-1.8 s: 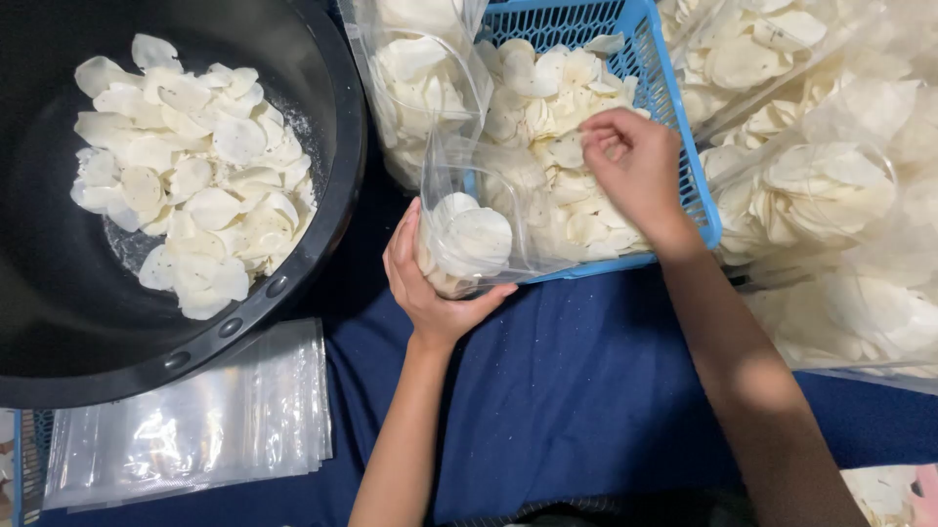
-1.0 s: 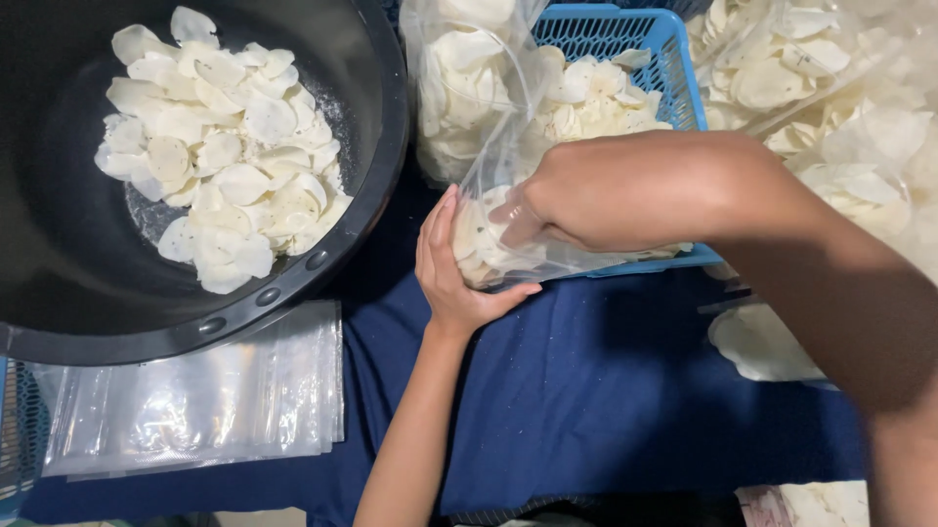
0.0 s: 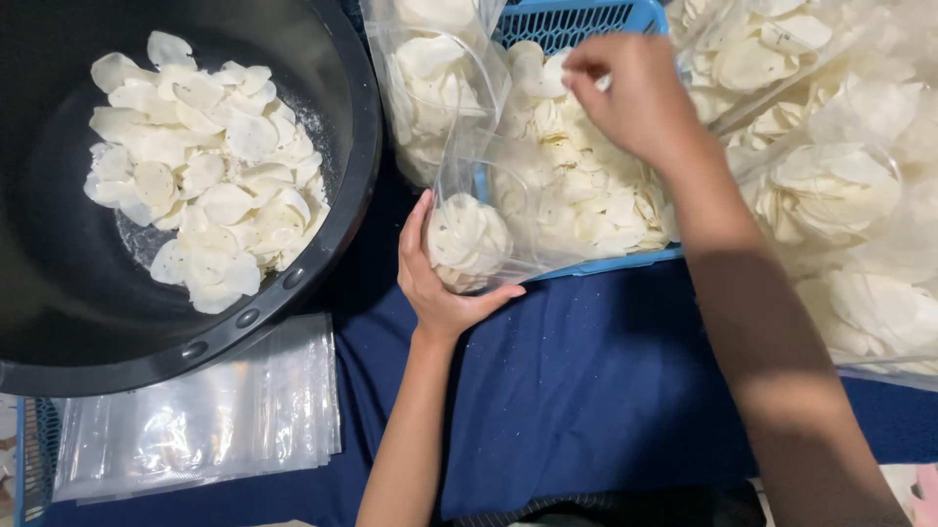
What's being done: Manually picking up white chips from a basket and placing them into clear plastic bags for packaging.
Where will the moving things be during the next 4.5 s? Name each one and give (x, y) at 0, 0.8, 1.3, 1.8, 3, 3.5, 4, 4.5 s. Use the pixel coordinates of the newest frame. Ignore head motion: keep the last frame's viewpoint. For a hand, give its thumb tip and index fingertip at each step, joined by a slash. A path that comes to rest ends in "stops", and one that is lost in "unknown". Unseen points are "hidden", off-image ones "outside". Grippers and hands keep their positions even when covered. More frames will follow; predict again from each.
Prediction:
round white chip: hidden hidden hidden hidden (518, 112) (458, 237) hidden hidden
right hand: (574, 79)/(566, 67) (548, 140)/(540, 124) (524, 177)/(538, 158) (624, 82)/(640, 44) (553, 111)/(539, 104) (506, 222)/(484, 196) (499, 239)/(524, 235) (487, 270)/(507, 222)

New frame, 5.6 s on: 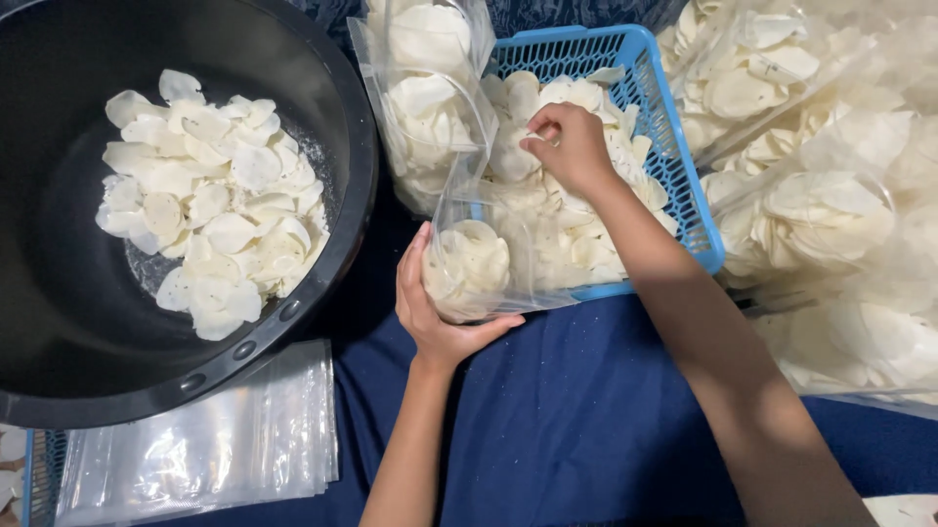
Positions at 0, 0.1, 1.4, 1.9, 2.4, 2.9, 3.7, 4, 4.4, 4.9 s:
round white chip: hidden hidden hidden hidden hidden (575, 117) (486, 248) (489, 246) hidden hidden
round white chip: hidden hidden hidden hidden hidden hidden hidden hidden (553, 150) (490, 249)
right hand: (530, 146)/(534, 133) (537, 144)/(542, 138) (545, 193)/(545, 175) (562, 135)/(563, 104) (528, 209)/(519, 176) (600, 118)/(593, 99) (550, 198)/(536, 186) (540, 207)/(537, 180) (565, 152)/(570, 145) (561, 159)/(556, 154)

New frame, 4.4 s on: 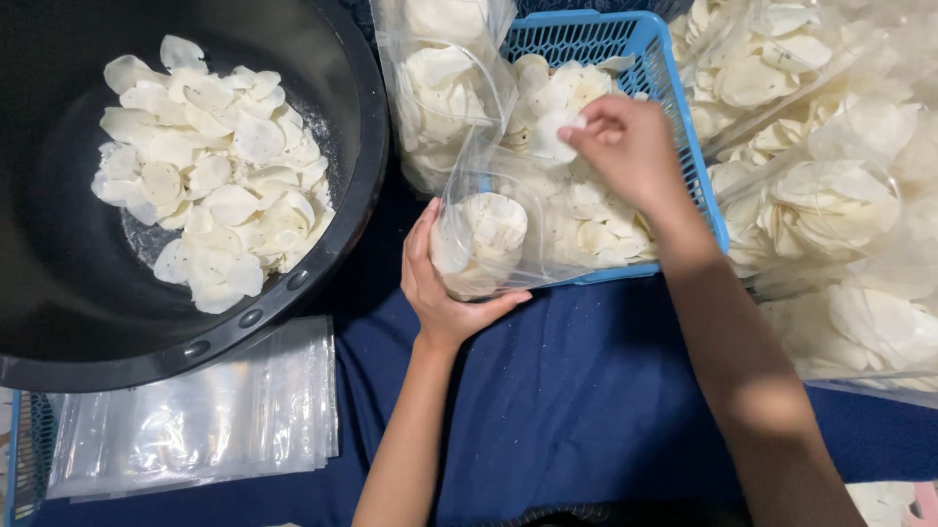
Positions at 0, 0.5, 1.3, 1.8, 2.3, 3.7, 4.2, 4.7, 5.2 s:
clear plastic bag filled with chips: (484, 234) (482, 234) (481, 237) (482, 236) (483, 235) (480, 235) (440, 225) (414, 221) (443, 219)
round white chip: (557, 135) (494, 230) (492, 233) hidden hidden hidden hidden hidden hidden
translucent white chip: hidden hidden (604, 97) (495, 226) hidden hidden hidden hidden hidden
translucent white chip: hidden hidden hidden (578, 204) (608, 110) hidden hidden hidden hidden
speckled white chip: hidden hidden hidden hidden hidden (617, 134) (444, 217) hidden hidden
left hand: (534, 286)/(432, 215) (531, 286)/(430, 215) (534, 291)/(429, 216) (533, 291)/(431, 216) (532, 289)/(429, 216) (530, 285)/(431, 216) (512, 272)/(386, 233) (487, 256)/(368, 242) (501, 256)/(389, 222)
right hand: (569, 137)/(574, 131) (566, 143)/(561, 137) (620, 88)/(622, 56) (579, 216)/(570, 188) (618, 102)/(629, 68) (619, 131)/(627, 102) (578, 181)/(568, 165) (586, 196)/(576, 181) (522, 250)/(512, 198)

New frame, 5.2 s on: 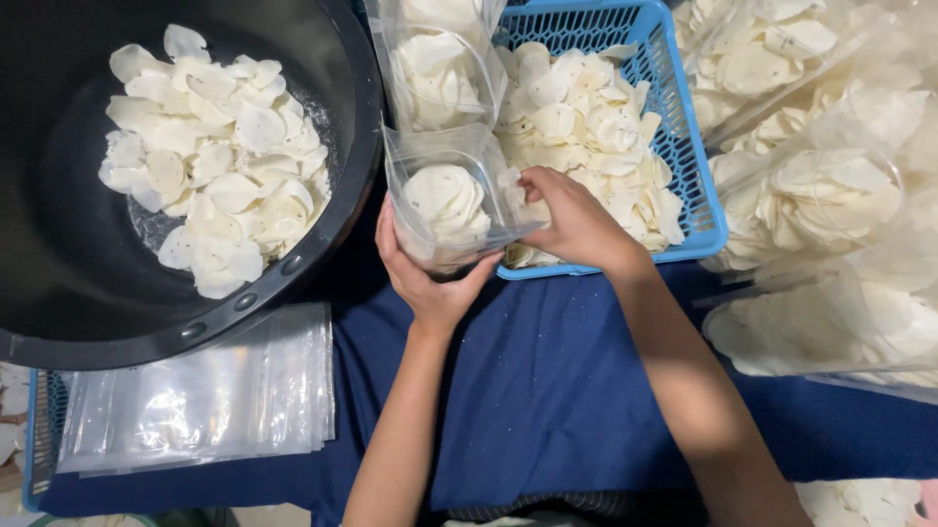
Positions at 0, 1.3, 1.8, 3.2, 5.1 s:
clear plastic bag filled with chips: (447, 205) (457, 213) (462, 208) (464, 209) outside
left hand: (505, 244)/(393, 207) (513, 249)/(406, 202) (509, 250)/(401, 201) (508, 251)/(401, 201) (570, 385)/(497, 326)
right hand: (528, 240)/(519, 185) (495, 199)/(461, 177) (581, 26)/(536, 43) (498, 144)/(482, 136) outside

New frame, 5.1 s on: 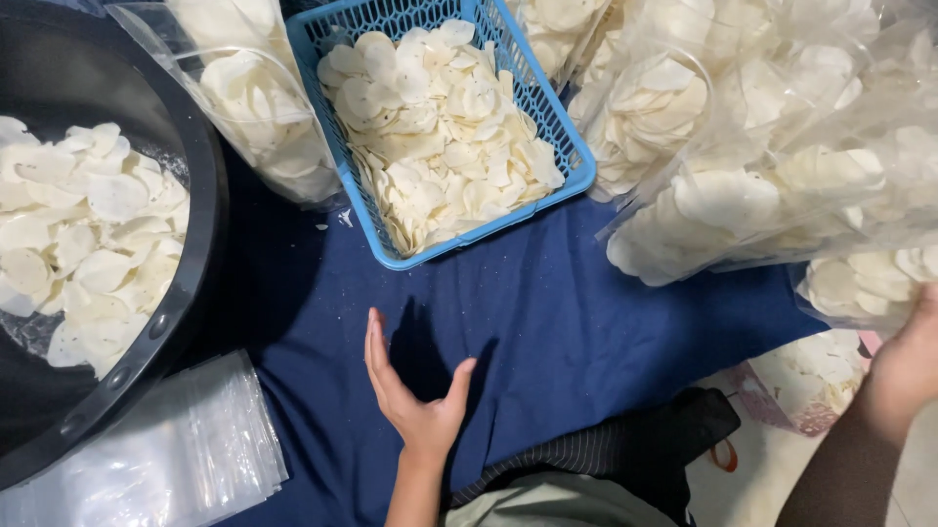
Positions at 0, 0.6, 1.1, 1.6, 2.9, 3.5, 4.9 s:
clear plastic bag filled with chips: (872, 281) (865, 260) (783, 269) stops
clear plastic zip bag: hidden hidden hidden hidden (417, 281) (440, 230) (461, 341)
left hand: (471, 354)/(377, 323) (453, 350)/(378, 318) (452, 351)/(383, 319) (289, 419)/(228, 424) (491, 379)/(486, 362) (499, 346)/(490, 312) (472, 319)/(332, 252)
right hand: (932, 296)/(917, 285) (830, 264)/(912, 267) (867, 282)/(907, 282) unknown

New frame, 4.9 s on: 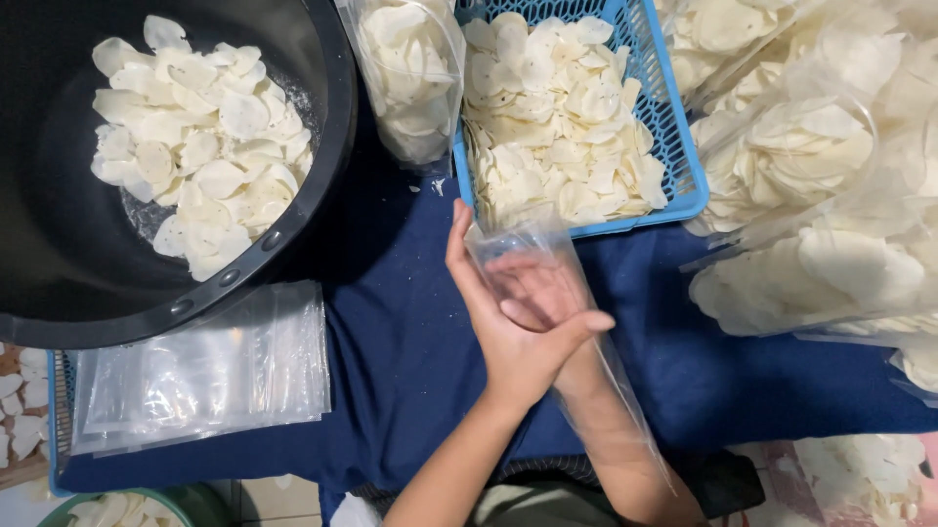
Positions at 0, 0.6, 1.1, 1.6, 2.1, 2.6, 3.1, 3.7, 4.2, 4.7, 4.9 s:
clear plastic zip bag: (564, 334) (538, 361) (489, 317) (437, 210) (437, 183) (457, 185) stops
thin white chip: hidden hidden hidden hidden (606, 99) (578, 158) (616, 114) (516, 150) hidden hidden hidden
curled white chip: hidden hidden hidden hidden hidden hidden hidden hidden hidden (561, 159) (564, 121)
left hand: (599, 315)/(470, 213) (488, 334)/(352, 272) (560, 404)/(576, 273) (521, 288)/(431, 101) (501, 273)/(436, 92) (515, 276)/(457, 97) (520, 274)/(473, 96) (529, 261)/(459, 85) (522, 257)/(443, 83) (517, 260)/(446, 92) (518, 266)/(449, 91)
right hand: (516, 301)/(517, 256) (566, 414)/(537, 351) (628, 349)/(602, 328) (589, 140)/(658, 115) (620, 84)/(609, 75) (575, 177)/(572, 153) (610, 142)/(626, 97) (557, 143)/(552, 106) (593, 178)/(592, 165) (556, 178)/(563, 161) (577, 128)/(583, 105)

